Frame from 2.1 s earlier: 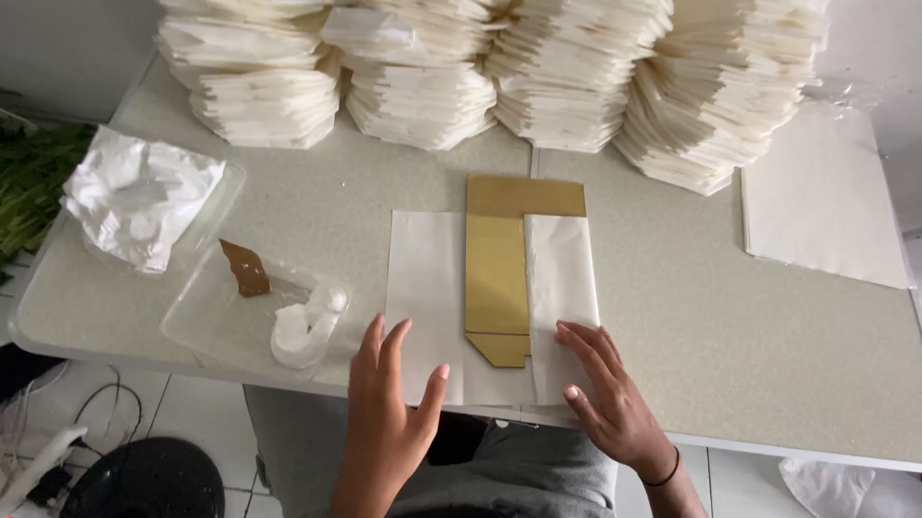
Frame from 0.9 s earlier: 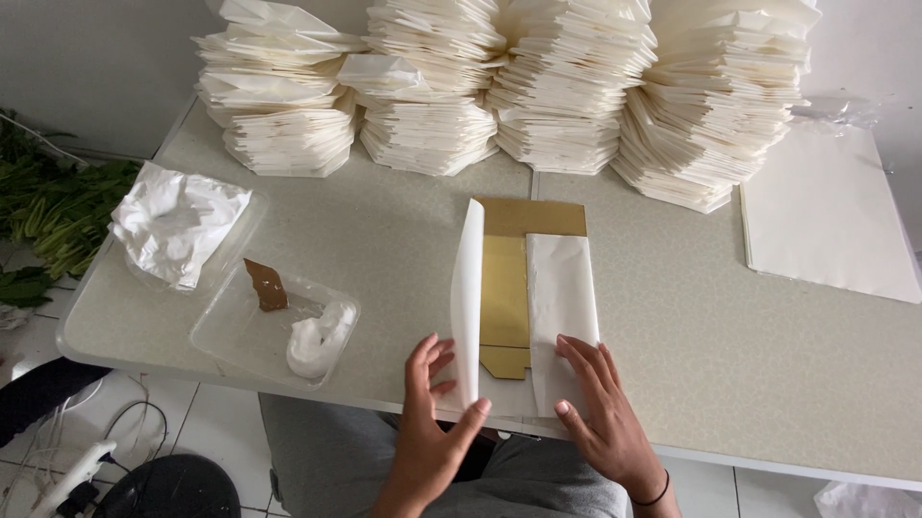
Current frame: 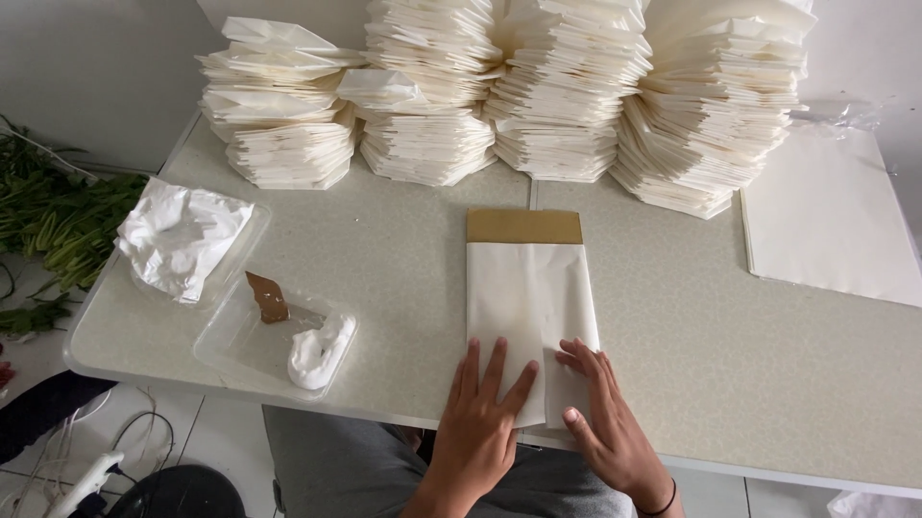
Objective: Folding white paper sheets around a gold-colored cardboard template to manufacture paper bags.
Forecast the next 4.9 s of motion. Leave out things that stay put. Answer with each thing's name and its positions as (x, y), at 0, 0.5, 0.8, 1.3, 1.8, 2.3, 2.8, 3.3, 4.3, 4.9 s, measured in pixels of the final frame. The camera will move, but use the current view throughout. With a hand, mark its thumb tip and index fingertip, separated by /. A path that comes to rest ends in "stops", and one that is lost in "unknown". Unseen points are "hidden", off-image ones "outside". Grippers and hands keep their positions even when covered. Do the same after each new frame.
left hand: (514, 413)/(534, 363) (515, 415)/(533, 366) (516, 416)/(534, 361) (530, 413)/(547, 370) (516, 419)/(532, 358) (516, 421)/(536, 362) (534, 421)/(553, 374) (525, 415)/(548, 368) (489, 303)/(493, 263) (507, 298)/(501, 258)
right hand: (563, 406)/(573, 341) (577, 358)/(582, 298) (549, 323)/(550, 268) (544, 332)/(549, 274) (550, 310)/(558, 252) (547, 286)/(548, 241) (547, 287)/(547, 241) (547, 288)/(546, 241) (541, 291)/(546, 235) (544, 287)/(556, 232)

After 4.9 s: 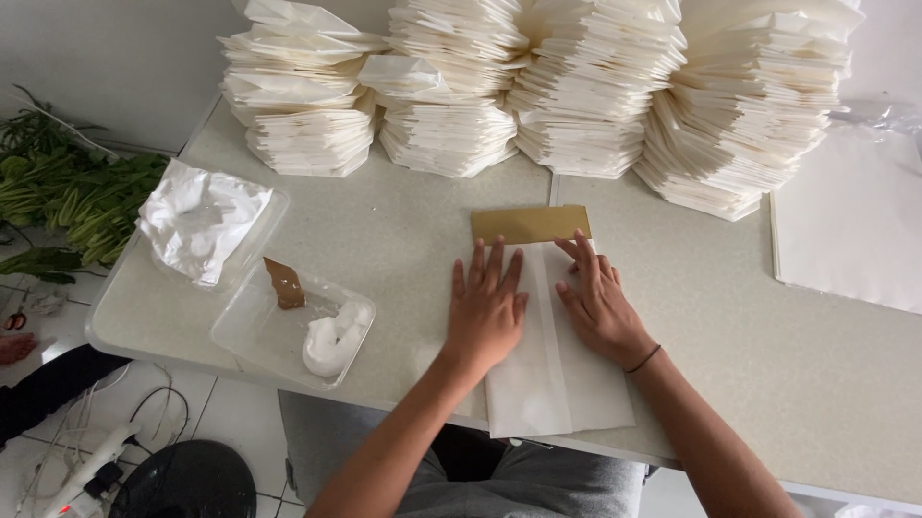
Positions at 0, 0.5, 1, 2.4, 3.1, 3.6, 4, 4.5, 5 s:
white paper sheet bag: (549, 332) (547, 297) (543, 329) (542, 320) (542, 308) (545, 303) (531, 292) (525, 286) (531, 280)
gold cardboard template: (530, 224) (530, 224) (527, 228) (544, 218) (544, 219) (542, 219) (515, 206) (502, 198) (502, 199)
left hand: (522, 295)/(518, 254) (562, 367)/(573, 321) (560, 439)/(590, 387) (503, 380)/(527, 357) (498, 350)/(511, 357) (517, 331)/(517, 334) (536, 346)/(522, 344) (522, 316)/(518, 272) (517, 328)/(525, 282)
right hand: (561, 286)/(576, 230) (567, 285)/(584, 231) (566, 283)/(582, 232) (575, 307)/(577, 253) (567, 371)/(592, 315) (527, 395)/(554, 349) (526, 375)/(544, 326) (531, 349)/(541, 299) (506, 365)/(528, 301)

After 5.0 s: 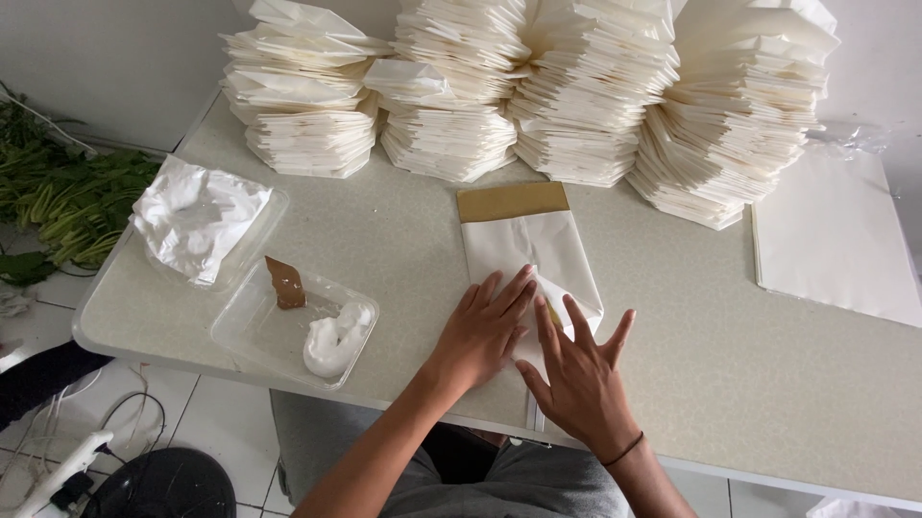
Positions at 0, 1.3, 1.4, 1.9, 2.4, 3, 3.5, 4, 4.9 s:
white paper sheet bag: (539, 281) (554, 278) (556, 278) (548, 282) (543, 273) (543, 289) (547, 298) stops
gold cardboard template: (513, 201) (520, 199) (519, 200) (521, 200) (521, 199) (520, 199) (551, 217) (556, 214) (560, 214)
left hand: (524, 328)/(532, 283) (540, 268)/(546, 269) (539, 267)/(546, 270) (525, 339)/(549, 296) (527, 339)/(551, 303) (526, 324)/(547, 282) (541, 315)/(546, 306) (544, 298)/(546, 305) (543, 292)/(552, 297)
right hand: (516, 363)/(539, 301) (515, 354)/(544, 291) (515, 353)/(544, 291) (515, 363)/(542, 301) (537, 379)/(552, 310) (590, 355)/(594, 300) (570, 339)/(584, 282) (558, 310)/(570, 266) (561, 295)/(575, 254)

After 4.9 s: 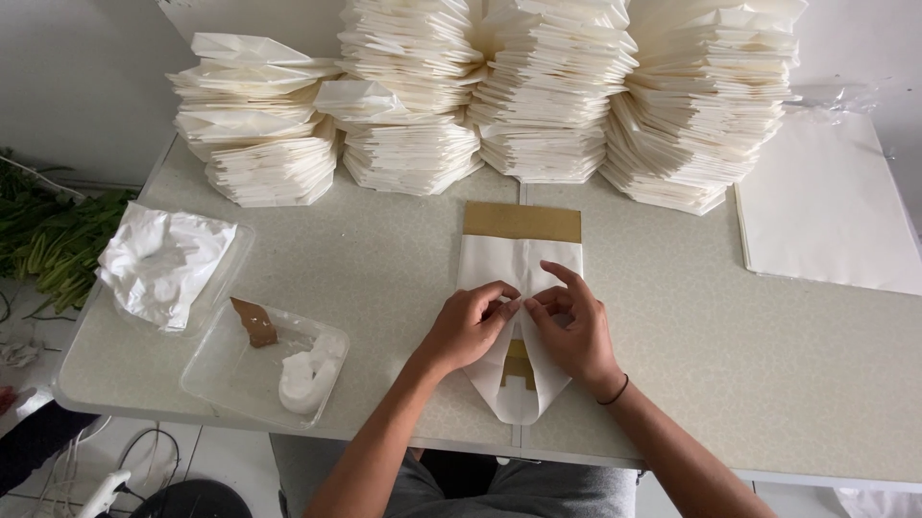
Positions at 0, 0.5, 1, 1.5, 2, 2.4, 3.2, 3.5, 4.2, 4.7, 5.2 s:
white paper sheet bag: (520, 304) (520, 312) (521, 306) (522, 311) (520, 311) (520, 312) (510, 323) (518, 319) (518, 324) stops
gold cardboard template: (521, 222) (523, 223) (517, 222) (525, 222) (522, 220) (521, 221) (513, 227) (519, 226) (512, 235) stops
left hand: (511, 304)/(522, 308) (518, 298)/(515, 302) (506, 321)/(508, 316) (489, 363)/(496, 316) (494, 364)/(493, 313) (493, 366)/(494, 314) (519, 456)/(497, 333) (495, 326)/(501, 303) (496, 354)/(495, 360) (479, 382)/(498, 372) (488, 404)/(509, 381)
right hand: (531, 306)/(542, 262) (531, 308)/(544, 271) (549, 373)/(539, 322) (547, 377)/(540, 322) (530, 449)/(548, 378) (518, 494)/(520, 420) (517, 375)/(516, 299) (528, 354)/(547, 272) (552, 359)/(529, 320) (538, 390)/(518, 331) (537, 422)/(520, 357)

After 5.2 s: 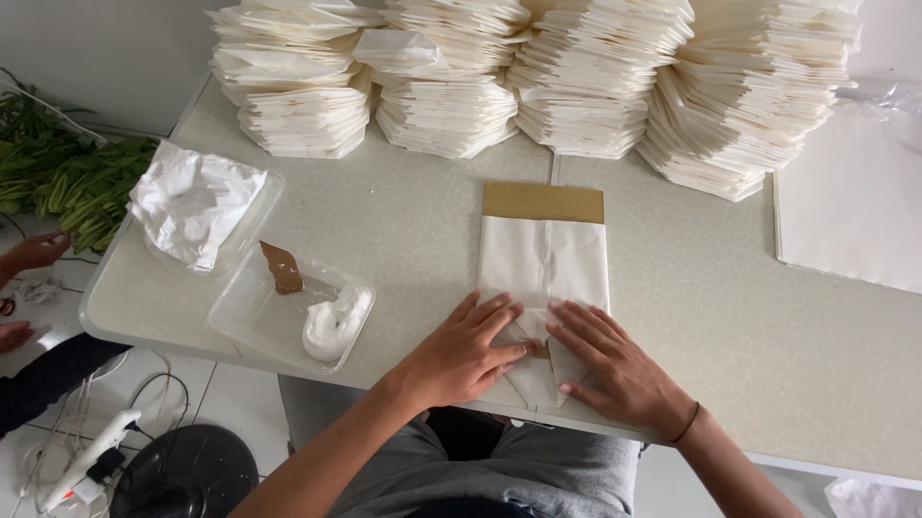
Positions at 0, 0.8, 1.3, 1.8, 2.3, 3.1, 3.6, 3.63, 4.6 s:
white paper sheet bag: (543, 295) (541, 297) (542, 301) (538, 328) (537, 333) (541, 327) (541, 326) (541, 327) (542, 287)
gold cardboard template: (543, 201) (542, 202) (544, 209) (539, 232) (538, 235) (552, 236) (551, 235) (551, 235) (548, 204)
left hand: (508, 368)/(531, 348) (510, 371)/(530, 332) (503, 422)/(529, 341) (507, 420)/(530, 373) (514, 409)/(529, 387) (512, 390)/(516, 384) (517, 381)/(512, 384) (517, 381)/(511, 385) (527, 333)/(526, 313)
right hand: (557, 388)/(547, 323) (558, 391)/(540, 342) (560, 431)/(549, 334) (557, 416)/(540, 378) (563, 426)/(557, 390) (547, 404)/(555, 354) (544, 395)/(556, 350) (544, 393)/(555, 349) (538, 341)/(549, 278)

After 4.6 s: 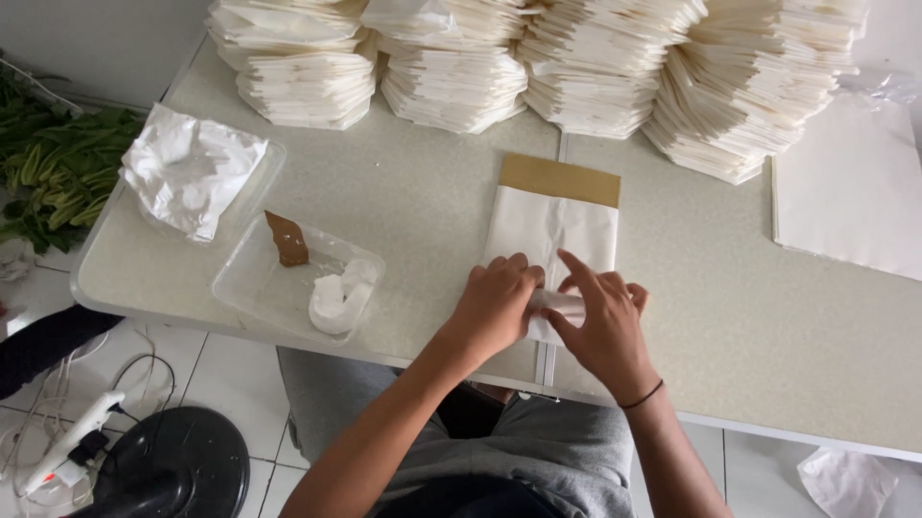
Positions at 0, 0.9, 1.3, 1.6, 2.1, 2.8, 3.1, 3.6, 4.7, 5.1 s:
white paper sheet bag: (552, 263) (550, 264) (551, 265) (552, 265) (554, 263) (556, 255) (573, 236) (581, 149) (578, 144) (584, 155)
gold cardboard template: (560, 180) (558, 176) (562, 176) (564, 174) (571, 175) (553, 153) (515, 151) (504, 87) (490, 94) (501, 108)
left hand: (536, 309)/(534, 289) (543, 332)/(553, 285) (526, 318)/(528, 272) (507, 314)/(509, 266) (526, 323)/(532, 275) (512, 322)/(503, 268) (515, 205)/(440, 166) (482, 125)/(476, 129) (477, 126)/(466, 130) (510, 129)/(491, 132)
right hand: (547, 317)/(559, 254) (546, 386)/(565, 315) (540, 388)/(567, 312) (578, 385)/(612, 314) (534, 405)/(563, 326) (585, 324)/(653, 292) (645, 290)/(708, 248) (652, 186)/(668, 166) (656, 192)/(674, 160) (658, 197)/(693, 162)

